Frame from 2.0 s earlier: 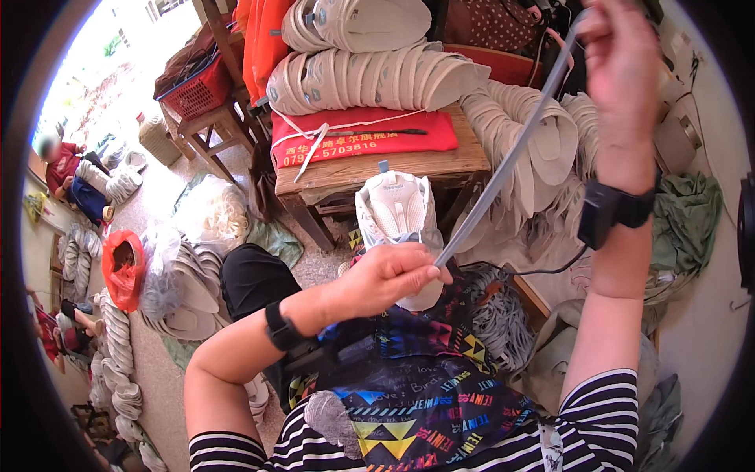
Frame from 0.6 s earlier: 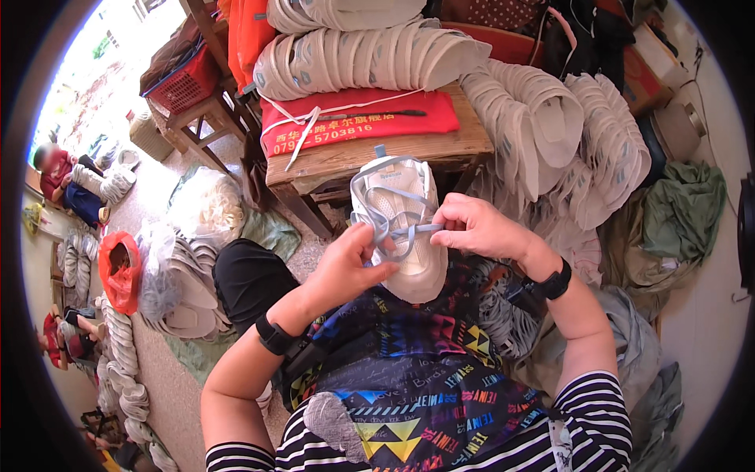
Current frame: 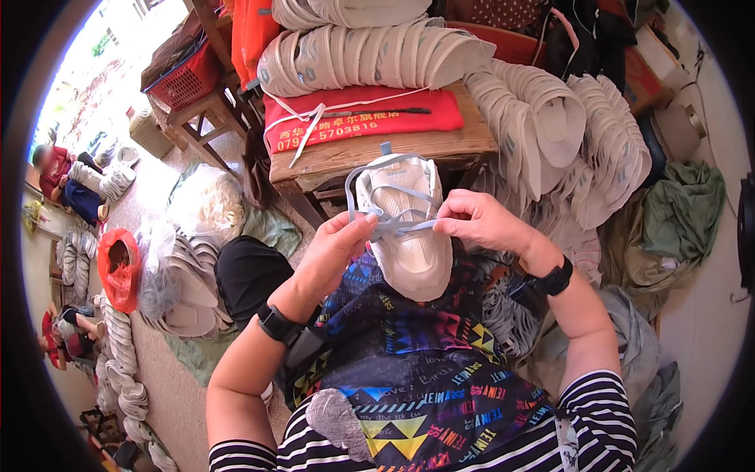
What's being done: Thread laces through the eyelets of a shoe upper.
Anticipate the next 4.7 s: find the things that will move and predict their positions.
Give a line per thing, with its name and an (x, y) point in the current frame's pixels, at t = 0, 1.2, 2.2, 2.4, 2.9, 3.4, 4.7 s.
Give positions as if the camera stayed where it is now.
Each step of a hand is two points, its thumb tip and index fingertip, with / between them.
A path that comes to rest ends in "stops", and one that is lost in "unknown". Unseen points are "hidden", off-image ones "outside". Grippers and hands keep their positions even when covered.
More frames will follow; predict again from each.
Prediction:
gray-blue shoelace: (393, 219) (399, 191) (380, 213) (376, 218) (380, 217) (378, 220) (379, 225)
left hand: (374, 219)/(371, 230) (314, 86)/(318, 166) (367, 212)/(365, 222) (381, 241)/(383, 230) (387, 239)/(387, 230) (381, 247)/(375, 241) (391, 255)/(392, 247)
right hand: (438, 229)/(441, 228) (414, 295)/(406, 275) (425, 229)/(427, 222) (428, 224)/(429, 215) (430, 226)/(431, 217) (425, 233)/(430, 222) (429, 236)/(428, 228)

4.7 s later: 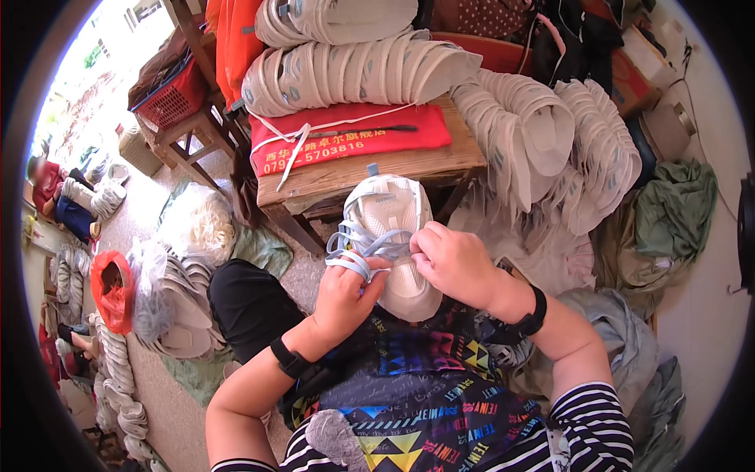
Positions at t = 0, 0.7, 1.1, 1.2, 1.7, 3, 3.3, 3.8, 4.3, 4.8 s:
gray-blue shoelace: (370, 247) (373, 243) (366, 244) (368, 241) (375, 244) (374, 246) (363, 229) (376, 192) (397, 236) (405, 235)
left hand: (383, 276)/(384, 268) (387, 261)/(381, 258) (360, 264)/(353, 261) (354, 268)/(347, 266) (359, 256)/(362, 257) (333, 246)/(333, 253) (238, 91)/(266, 158) (275, 40)/(350, 94) (178, 218)/(186, 207) (162, 275)/(165, 265)
right hand: (421, 256)/(420, 249) (426, 247)/(425, 238) (418, 250)/(420, 241) (416, 252)/(420, 242) (419, 251)/(431, 246) (417, 304)/(412, 291) (410, 312)/(398, 294) (382, 256)/(377, 221) (532, 119)/(511, 108) (589, 143)/(586, 136)

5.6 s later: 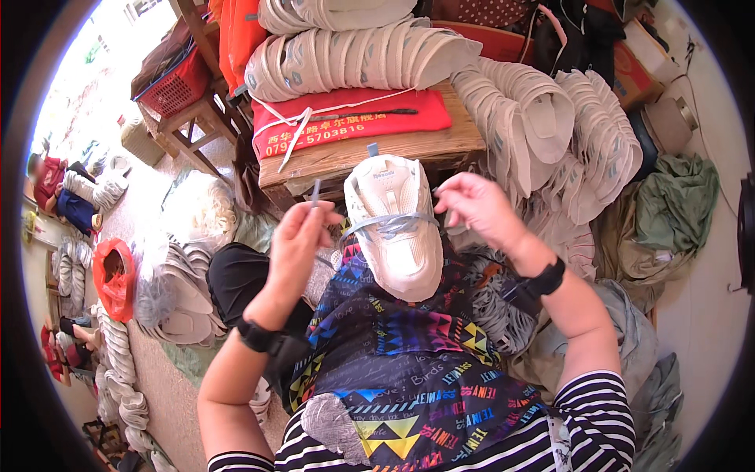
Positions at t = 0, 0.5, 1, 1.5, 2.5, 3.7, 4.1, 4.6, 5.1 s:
gray-blue shoelace: (389, 221) (393, 226) (393, 228) (398, 225) (477, 107) (370, 202) (378, 204) (392, 185) (407, 202)
left hand: (314, 210)/(327, 208) (362, 226)/(369, 239) (365, 234)/(363, 245) (365, 230)/(361, 218) (398, 199)/(416, 218) (306, 173)/(328, 195) (304, 169)/(327, 194) (348, 99)/(368, 135) (403, 69)/(410, 123)
right hand: (446, 194)/(442, 192) (426, 212)/(429, 207) (432, 215)/(425, 209) (424, 213)/(427, 202) unknown

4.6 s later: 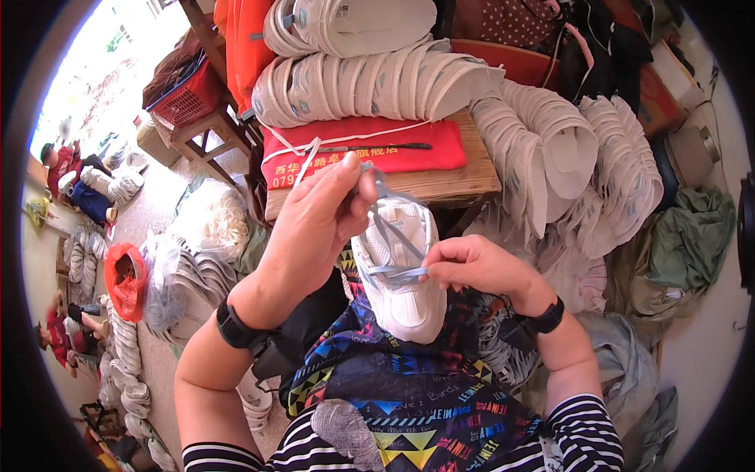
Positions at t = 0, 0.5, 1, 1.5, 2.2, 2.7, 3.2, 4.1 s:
white shoe upper: (401, 268) (409, 274) (408, 281) (401, 268) stops
gray-blue shoelace: (394, 242) (406, 265) (389, 280) (385, 252) (400, 260) (398, 263) (404, 266) (401, 269)
left hand: (347, 155)/(368, 196) (401, 138)/(406, 208) (370, 173)/(424, 227) (235, 225)/(241, 221) (152, 262)/(154, 258) (337, 247)/(348, 247) (366, 266)/(371, 274) (370, 267)/(358, 282)
right hand: (431, 272)/(424, 277) (440, 270)/(439, 273) (415, 262)/(406, 246) (496, 175)/(487, 185) (646, 202)/(646, 195) (449, 244)/(442, 254) (439, 254)/(444, 258) (445, 244)/(438, 234)

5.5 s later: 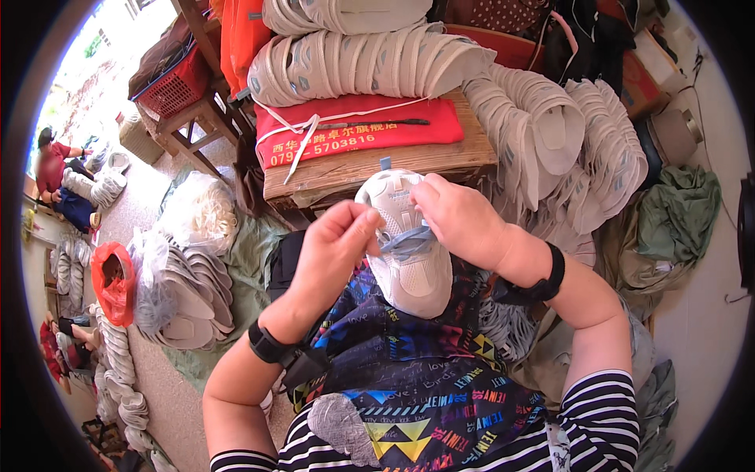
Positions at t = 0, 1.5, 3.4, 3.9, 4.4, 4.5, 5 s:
gray-blue shoelace: (407, 242) (387, 247) (406, 235) (411, 227) (409, 227) (409, 227) (410, 221)
left hand: (372, 215)/(380, 224) (368, 247)/(368, 243) (392, 228)/(390, 219) (398, 226)/(396, 219) (393, 233)/(391, 218) (393, 235)/(392, 219) (395, 221)/(392, 214)
right hand: (422, 212)/(422, 202) (398, 223)/(389, 205) (432, 218)/(435, 206) (433, 220)/(437, 207) (436, 207)/(440, 199) (438, 212)/(440, 204) (430, 222)/(436, 207)

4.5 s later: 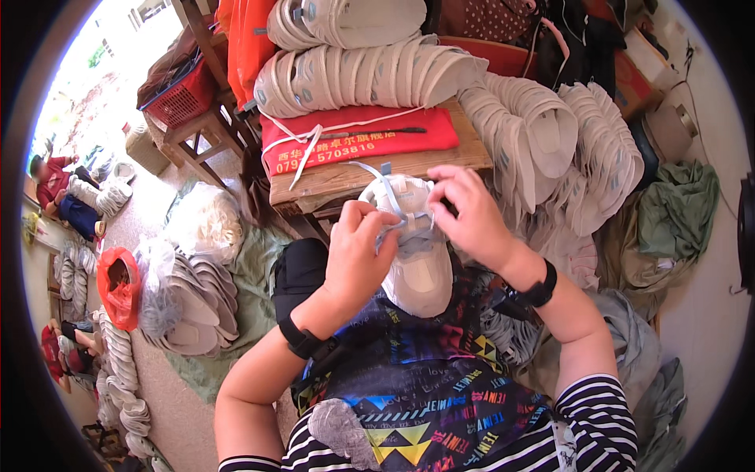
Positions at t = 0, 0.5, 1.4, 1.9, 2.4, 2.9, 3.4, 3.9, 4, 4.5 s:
gray-blue shoelace: (408, 228) (410, 223) (413, 225) (427, 221) (411, 235) (407, 228) (407, 232) (406, 231) (407, 232) (415, 232)
left hand: (394, 237)/(393, 220) (395, 223)/(393, 216) (372, 256)/(368, 251) (380, 240)/(377, 237) (370, 233)/(367, 225) (392, 233)/(389, 228) (384, 244)/(383, 239) (388, 247)/(382, 231) (389, 243)/(384, 230) (391, 234)/(382, 239)
right hand: (436, 214)/(437, 206) (429, 224)/(434, 209) (505, 167)/(503, 170) (606, 135)/(608, 138) (532, 188)/(534, 182) (429, 223)/(430, 215) (418, 247)/(404, 239) (429, 229)/(441, 225) (426, 230)/(440, 230) (448, 215)/(455, 232)

